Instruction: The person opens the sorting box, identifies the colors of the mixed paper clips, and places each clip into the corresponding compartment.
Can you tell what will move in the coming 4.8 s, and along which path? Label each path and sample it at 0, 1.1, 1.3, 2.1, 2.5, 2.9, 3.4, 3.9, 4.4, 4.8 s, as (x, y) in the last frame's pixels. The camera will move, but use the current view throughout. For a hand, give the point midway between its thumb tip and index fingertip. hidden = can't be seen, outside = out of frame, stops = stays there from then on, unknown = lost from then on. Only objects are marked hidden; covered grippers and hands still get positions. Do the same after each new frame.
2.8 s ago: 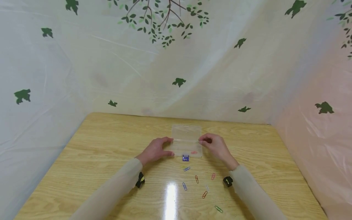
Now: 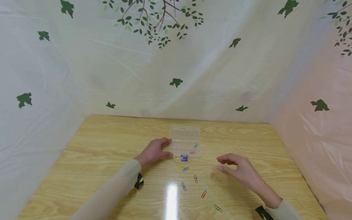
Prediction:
green paper clip: (218, 208) (218, 208) (218, 208) (217, 207) (217, 200) (218, 197) (217, 198) (216, 195) (214, 184) (211, 177)
right hand: (218, 163) (218, 193) (217, 197) (216, 204) (217, 200) (218, 199) (218, 197) (218, 192) (216, 183) (213, 175)

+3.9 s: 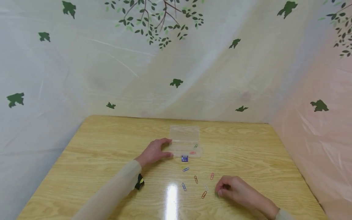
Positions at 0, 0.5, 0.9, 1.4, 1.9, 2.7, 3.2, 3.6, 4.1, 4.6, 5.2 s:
green paper clip: (216, 195) (214, 184) (211, 177) (209, 168) (204, 159) (198, 146) (197, 143) (196, 141) (195, 142) stops
right hand: (218, 192) (216, 183) (213, 175) (211, 168) (205, 158) (201, 146) (199, 142) (198, 140) (197, 141) stops

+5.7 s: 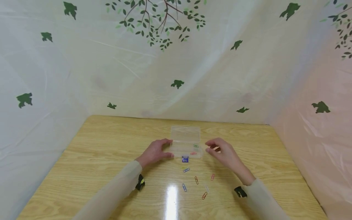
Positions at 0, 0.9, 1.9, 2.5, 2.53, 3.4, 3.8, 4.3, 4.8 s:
pink paper clip: (212, 177) (212, 177) (212, 177) (212, 177) (212, 177) (211, 177) (211, 177) (211, 173) (212, 167)
right hand: (207, 147) (211, 159) (212, 172) (211, 175) (211, 175) (211, 176) (212, 176) (212, 171) (213, 165)

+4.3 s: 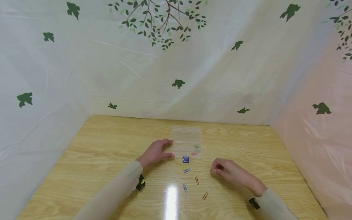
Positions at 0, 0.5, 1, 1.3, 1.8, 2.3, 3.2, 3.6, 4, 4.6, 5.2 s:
pink paper clip: (212, 174) (213, 167) (214, 162) (212, 160) (211, 155) (208, 152) (200, 148) (198, 149) (195, 151) stops
right hand: (213, 172) (214, 165) (214, 161) (213, 159) (213, 154) (211, 152) (202, 147) (200, 148) (197, 150) stops

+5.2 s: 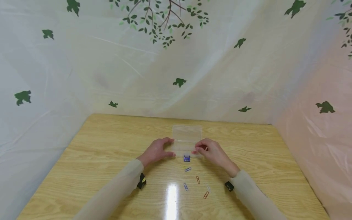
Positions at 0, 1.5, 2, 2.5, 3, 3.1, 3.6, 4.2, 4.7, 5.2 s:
blue paper clip: (188, 169) (188, 169) (188, 169) (190, 171) (191, 171) (191, 171) (192, 170) (192, 158) (191, 149) (190, 143)
right hand: (197, 149) (190, 166) (187, 171) (191, 171) (192, 170) (193, 170) (193, 169) (193, 159) (193, 150) (192, 144)

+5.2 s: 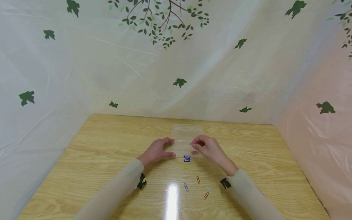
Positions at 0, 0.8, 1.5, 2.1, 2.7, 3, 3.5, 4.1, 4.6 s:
right hand: (193, 145) (192, 142) (191, 144) (192, 145) (191, 144) (193, 141) (196, 144) (202, 157) (200, 169)

